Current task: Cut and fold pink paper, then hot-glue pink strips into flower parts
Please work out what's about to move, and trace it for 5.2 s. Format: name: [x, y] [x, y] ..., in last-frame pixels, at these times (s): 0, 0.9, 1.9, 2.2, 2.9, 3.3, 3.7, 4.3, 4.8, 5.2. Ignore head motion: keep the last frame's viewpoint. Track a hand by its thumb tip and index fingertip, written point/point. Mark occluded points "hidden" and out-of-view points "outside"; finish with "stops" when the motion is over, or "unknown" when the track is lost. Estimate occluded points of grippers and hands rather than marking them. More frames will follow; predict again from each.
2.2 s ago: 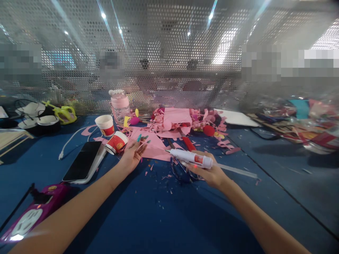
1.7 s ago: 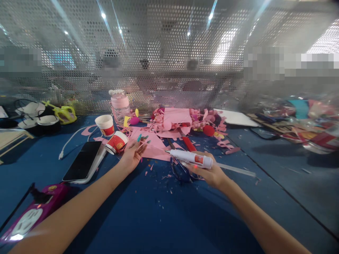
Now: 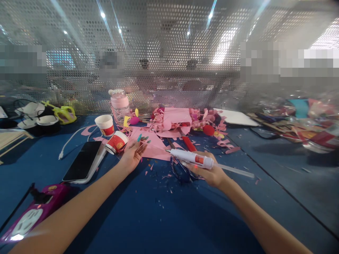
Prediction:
white hot glue gun: [192, 158] hidden [193, 157] [194, 156] [194, 156] [194, 156] [195, 155] [198, 155] [193, 161] [195, 165]

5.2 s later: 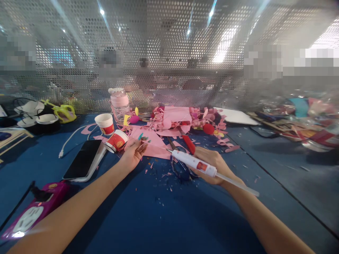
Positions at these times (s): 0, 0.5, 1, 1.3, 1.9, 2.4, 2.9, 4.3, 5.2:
white hot glue gun: [194, 163] [193, 165] [192, 168] [190, 168] [192, 165] [193, 166] [192, 164] [185, 163] [182, 162]
right hand: [191, 166]/[196, 165] [192, 168]/[194, 165] [194, 163]/[192, 164] [193, 163]/[194, 163] [192, 163]/[193, 162] [191, 166]/[192, 163] [190, 167]/[192, 163] [182, 165]/[187, 164] [181, 164]/[186, 165]

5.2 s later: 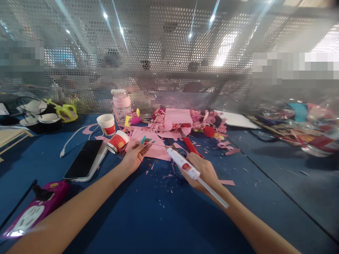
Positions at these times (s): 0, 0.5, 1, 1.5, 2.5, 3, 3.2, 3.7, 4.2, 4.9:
white hot glue gun: [183, 164] [183, 164] [185, 162] [198, 151] [196, 160] [196, 160] [196, 160] [192, 158] [199, 158] [209, 157]
thin pink paper strip: [154, 145] [154, 145] [153, 144] [152, 144] [158, 170] [157, 170] [157, 168] [157, 167] stops
left hand: [145, 143]/[143, 143] [145, 142]/[143, 143] [144, 142]/[142, 142] [143, 142]/[140, 142] [155, 153]/[157, 152] [156, 152]/[156, 153] [156, 152]/[155, 152] [154, 150]/[155, 150] stops
right hand: [182, 166]/[187, 167] [181, 166]/[187, 167] [183, 164]/[189, 166] [196, 154]/[201, 155] [166, 172]/[171, 175] [163, 174]/[169, 176] [164, 175]/[170, 178] [190, 156]/[190, 158] unknown

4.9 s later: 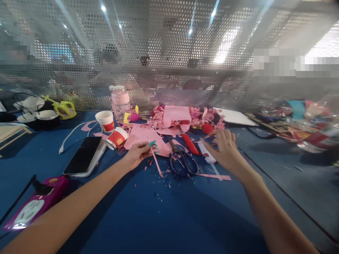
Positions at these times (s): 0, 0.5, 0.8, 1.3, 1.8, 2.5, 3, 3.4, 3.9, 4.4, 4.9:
left hand: [152, 146]/[153, 145] [154, 147]/[155, 147] [156, 148]/[156, 148] [157, 150]/[157, 149] [158, 150]/[157, 149] [157, 150]/[156, 150] [158, 150]/[156, 150] [156, 148]/[155, 148] [154, 145]/[154, 146] [156, 148]/[153, 149] [156, 148]/[153, 148]
right hand: [204, 145]/[207, 141] [164, 165]/[172, 169] [161, 170]/[170, 171] [161, 172]/[169, 172] [162, 169]/[170, 171] [161, 171]/[169, 171] [161, 169]/[169, 169] [163, 165]/[171, 169] stops

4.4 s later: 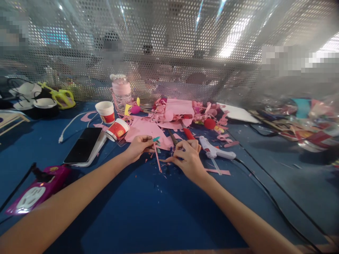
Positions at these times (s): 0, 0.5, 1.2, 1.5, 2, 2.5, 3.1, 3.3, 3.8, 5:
thin pink paper strip: [157, 157] [157, 157] [158, 158] [157, 158] [157, 157] [156, 156] [157, 156] [156, 156] [156, 156] [155, 143]
left hand: [158, 141]/[154, 141] [158, 141]/[155, 141] [158, 141]/[155, 142] [159, 141]/[156, 143] [158, 141]/[155, 141] [157, 140]/[153, 139] [156, 140]/[154, 140] [157, 140]/[155, 140] [156, 139]/[154, 139] [147, 133]/[147, 133]
right hand: [166, 158]/[173, 160] [164, 158]/[171, 161] [163, 156]/[169, 160] [161, 165]/[170, 165] [160, 161]/[168, 163] [161, 158]/[168, 161] [163, 156]/[168, 161] [162, 155]/[167, 160] [159, 166]/[167, 166] [161, 159]/[163, 163]

